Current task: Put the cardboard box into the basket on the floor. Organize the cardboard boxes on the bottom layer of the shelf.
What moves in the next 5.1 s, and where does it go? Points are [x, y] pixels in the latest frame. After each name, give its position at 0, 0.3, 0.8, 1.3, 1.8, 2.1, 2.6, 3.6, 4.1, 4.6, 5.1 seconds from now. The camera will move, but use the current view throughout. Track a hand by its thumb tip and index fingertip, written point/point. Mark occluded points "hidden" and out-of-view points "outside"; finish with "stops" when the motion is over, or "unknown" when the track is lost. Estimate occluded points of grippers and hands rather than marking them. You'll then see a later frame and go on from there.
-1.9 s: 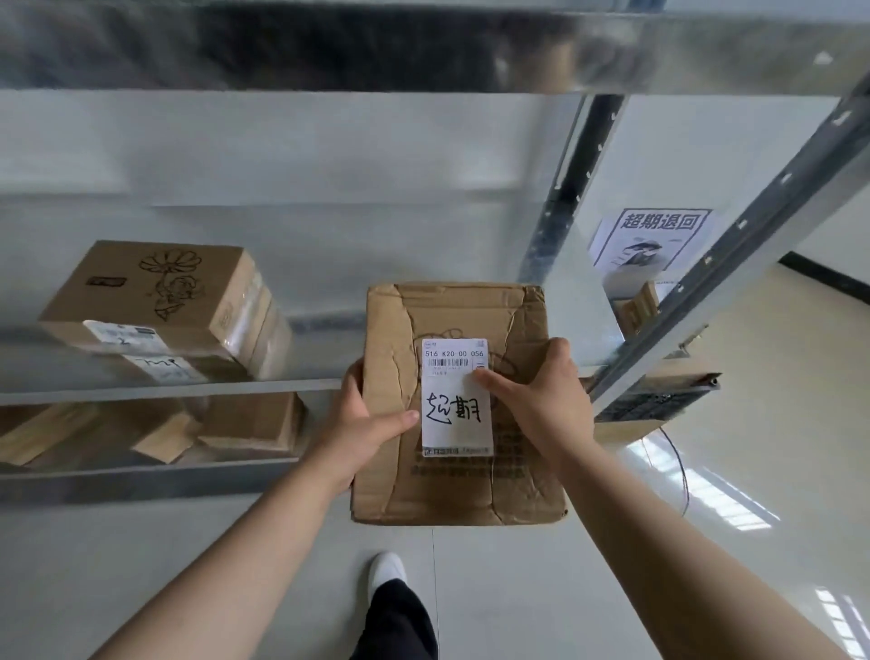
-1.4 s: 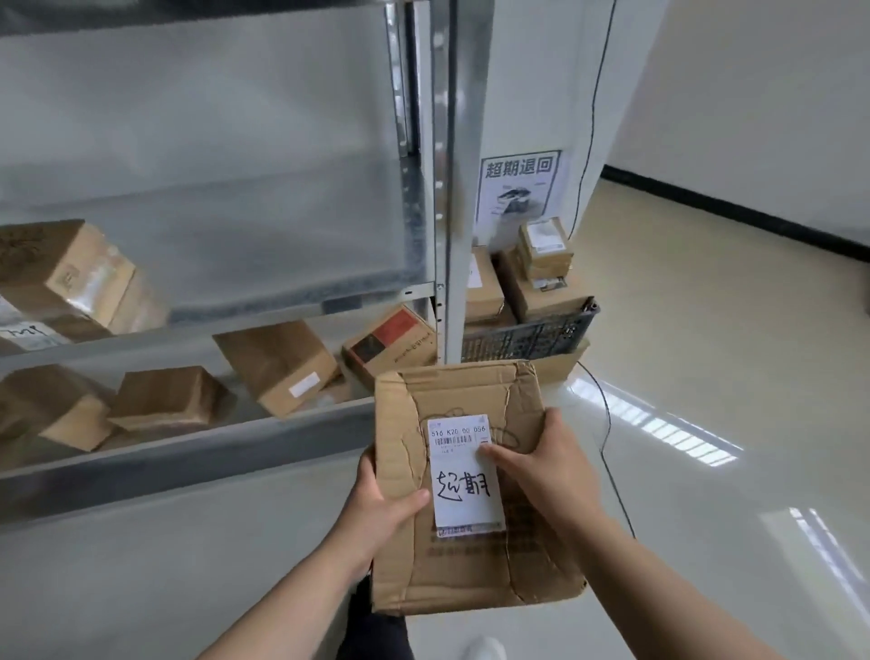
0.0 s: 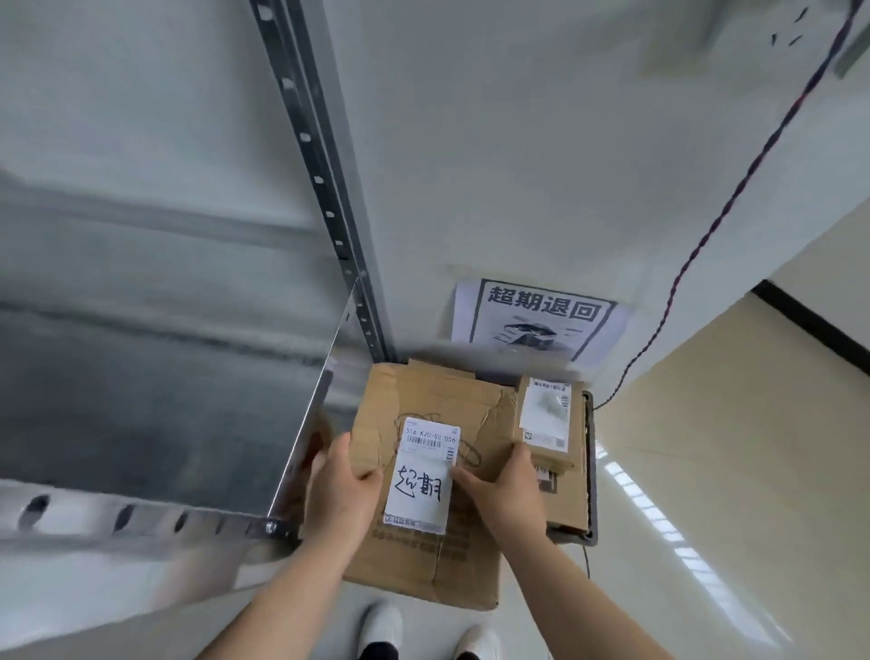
large flat cardboard box with handwritten white label: [430, 479] [444, 419] [447, 414] [443, 415] [443, 415] [443, 415] [443, 415] hidden hidden hidden hidden
left hand: [376, 472]/[361, 436] [395, 417]/[376, 384] [405, 420]/[370, 382] [446, 408]/[415, 371] [456, 479]/[433, 425] [409, 634]/[387, 557] outside outside outside outside outside
right hand: [450, 466]/[499, 450] [461, 410]/[497, 401] [482, 423]/[515, 391] [492, 419]/[519, 386] [505, 494]/[534, 456] [478, 653]/[515, 595] outside outside outside outside outside

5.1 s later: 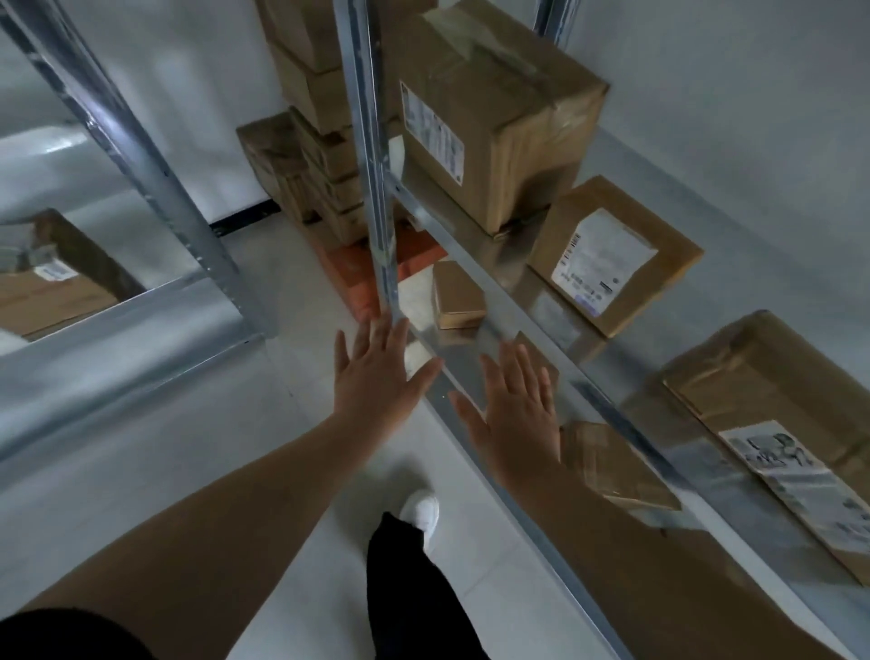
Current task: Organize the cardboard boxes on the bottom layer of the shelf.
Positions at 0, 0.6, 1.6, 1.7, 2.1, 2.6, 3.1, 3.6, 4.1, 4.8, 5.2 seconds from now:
small cardboard box with red stamp: [458, 294] [458, 294] [449, 309] [448, 308] [446, 312] [441, 311] [446, 311] [453, 284] stops
cardboard box with yellowish tape over its label: [538, 361] [538, 361] [538, 361] [538, 361] [538, 361] [538, 361] [538, 361] [538, 361] [538, 361] [526, 377] [508, 364]
left hand: [438, 353]/[401, 306] [400, 294]/[407, 286] [428, 316]/[423, 306] [431, 303]/[424, 301] [430, 288]/[430, 298] [412, 306]/[425, 301] [423, 287]/[436, 289] [422, 294]/[427, 276] [426, 278]/[430, 250] [539, 339]/[535, 327] [487, 350]/[480, 338]
right hand: [456, 389]/[485, 344] [450, 325]/[441, 340] [444, 332]/[458, 323] [451, 326]/[465, 323] [452, 329]/[486, 306] [440, 334]/[447, 329] [452, 321]/[488, 314] [441, 319]/[464, 302] [450, 339]/[463, 332] [527, 390]/[552, 408] [521, 396]/[540, 385]

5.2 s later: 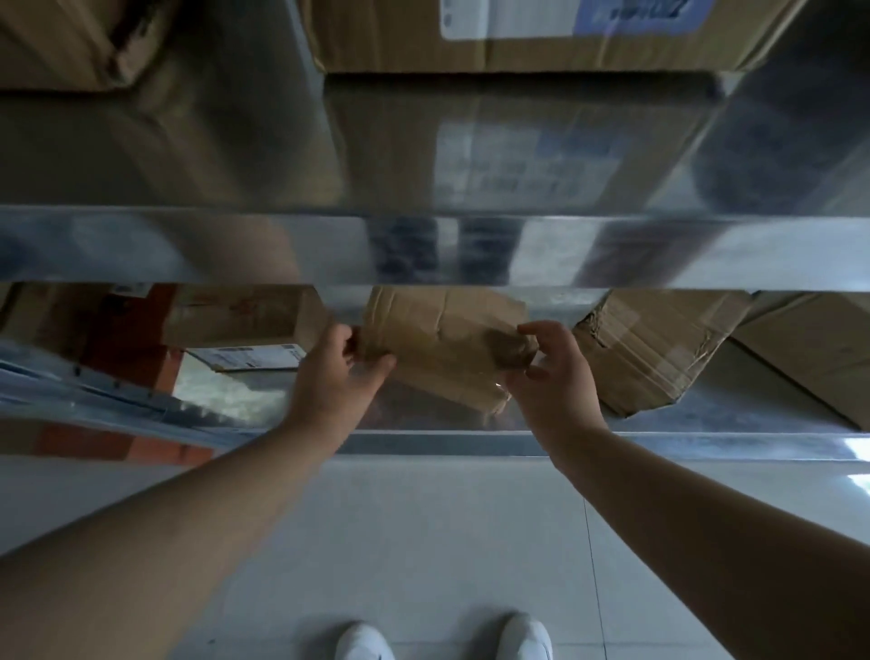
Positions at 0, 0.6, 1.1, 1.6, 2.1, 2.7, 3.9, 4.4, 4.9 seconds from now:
cardboard box with yellowish tape over its label: [442, 346] [436, 359] [449, 351] [450, 343] [450, 341] [442, 324] [457, 326] stops
worn, heavily taped cardboard box: [659, 346] [659, 346] [659, 346] [659, 346] [659, 346] [659, 346] [659, 346] [609, 327] [605, 326]
left hand: [396, 358]/[368, 351] [337, 366]/[343, 343] [367, 357]/[364, 323] [363, 393]/[377, 374] [379, 329]/[378, 327] [362, 341]/[363, 325] [437, 310]/[422, 281] [621, 358]/[588, 365] [605, 371]/[618, 334]
right hand: [503, 370]/[514, 330] [502, 383]/[507, 361] [511, 376]/[531, 298] [505, 400]/[513, 349] [511, 336]/[532, 306] [506, 340]/[506, 310] [639, 343]/[620, 312] [709, 311]/[730, 278] [719, 357]/[740, 329]

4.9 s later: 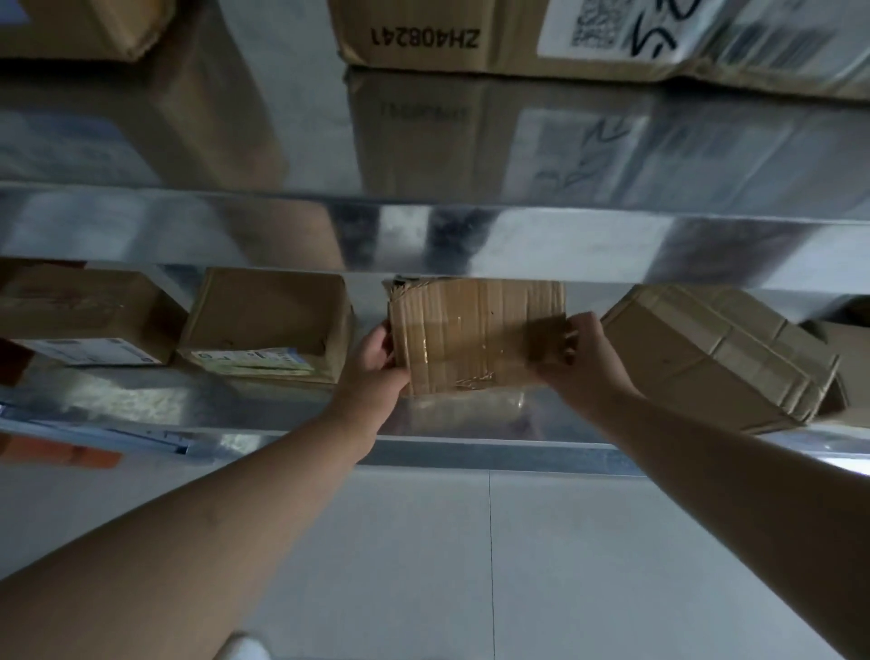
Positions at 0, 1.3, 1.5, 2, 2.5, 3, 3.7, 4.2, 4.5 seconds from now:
worn, heavily taped cardboard box: [477, 335] [489, 340] [488, 325] [480, 344] [479, 341] [467, 316] [456, 339] stops
medium cardboard box with label marked 7786: [718, 357] [718, 357] [718, 357] [718, 357] [718, 357] [718, 357] [718, 357] [682, 352] [636, 348]
left hand: [414, 372]/[425, 336] [418, 332]/[422, 317] [418, 349]/[415, 323] [386, 341]/[395, 329] [405, 346]/[404, 336] [392, 349]/[395, 330] [366, 364]/[349, 312] [508, 317]/[507, 271] [635, 317]/[624, 278]
right hand: [529, 362]/[551, 335] [556, 352]/[586, 304] [559, 364]/[560, 320] [565, 365]/[560, 357] [548, 363]/[542, 328] [529, 352]/[539, 327] [554, 388]/[550, 353] [708, 376]/[730, 326] [824, 393]/[830, 380]

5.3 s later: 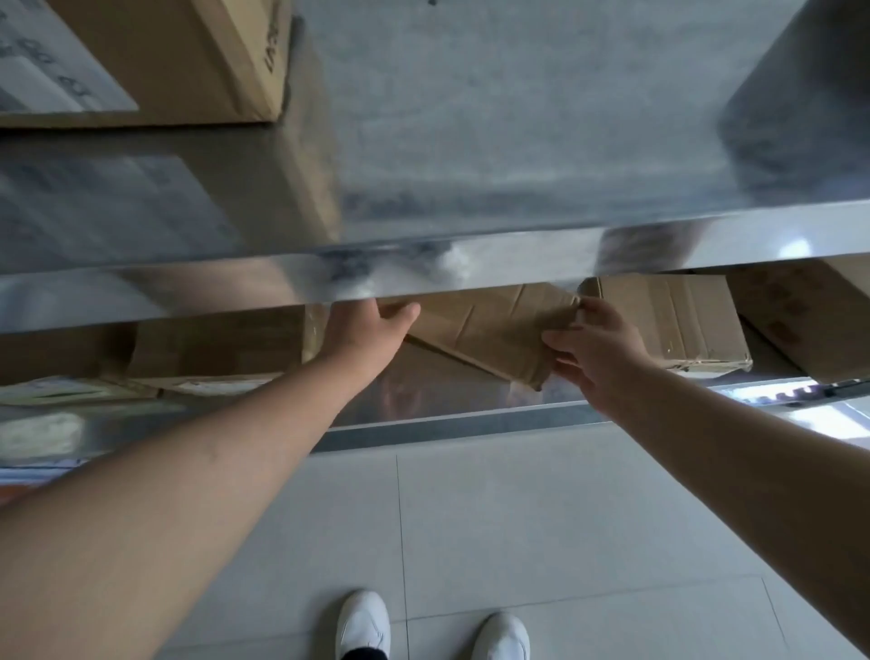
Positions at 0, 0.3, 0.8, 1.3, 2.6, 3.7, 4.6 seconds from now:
medium cardboard box with label marked 7786: [478, 327] [470, 333] [468, 341] [469, 340] [471, 342] [464, 331] [445, 326]
left hand: [418, 304]/[391, 288] [401, 371]/[376, 355] [359, 351]/[370, 332] [380, 313]/[384, 314] [367, 335]/[382, 350] [370, 332]/[383, 326] [360, 388]/[366, 342]
right hand: [544, 348]/[559, 303] [534, 354]/[556, 312] [519, 340]/[552, 321] [538, 338]/[544, 312] [574, 374]/[553, 352] [551, 323]/[551, 313] [527, 370]/[517, 364]

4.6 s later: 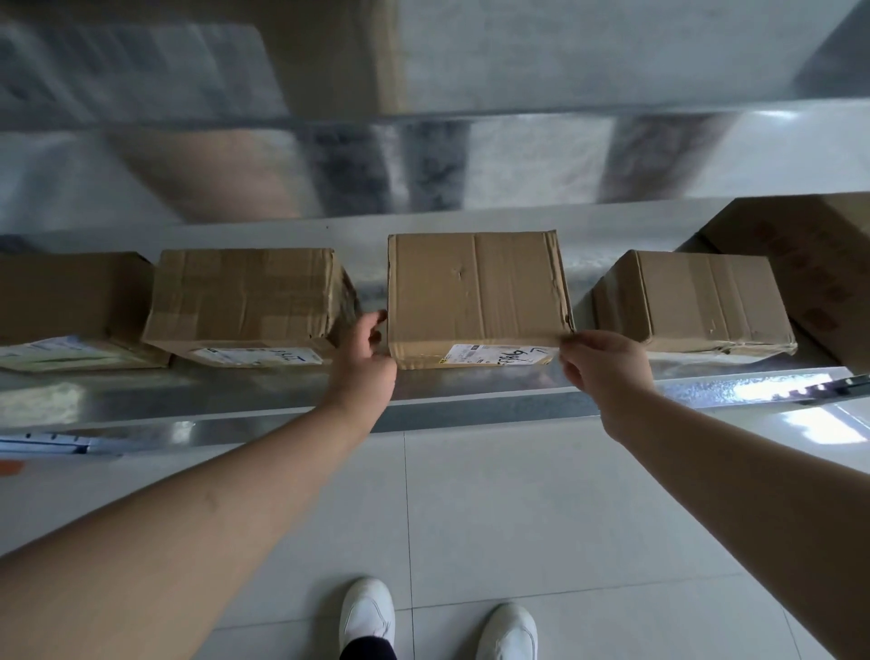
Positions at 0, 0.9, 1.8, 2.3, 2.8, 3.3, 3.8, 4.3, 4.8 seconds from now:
small cardboard box with clear tape and blue-white label: [697, 306] [697, 306] [698, 306] [714, 293] [719, 292] [709, 311] [720, 312] [730, 302] [717, 311]
left hand: [387, 361]/[393, 313] [578, 298]/[554, 224] [640, 300]/[602, 286] [643, 321]/[629, 290] [619, 347]/[649, 318] [604, 351]/[630, 329] [650, 293]/[634, 303] [651, 284]/[652, 306] [645, 294]/[634, 318]
right hand: [562, 347]/[552, 340] [677, 293]/[693, 239] [765, 325]/[763, 301] [782, 334]/[780, 286] [778, 337]/[799, 319] [784, 354]/[782, 332] [798, 303]/[795, 298] [803, 322]/[793, 285] [811, 295]/[782, 302]

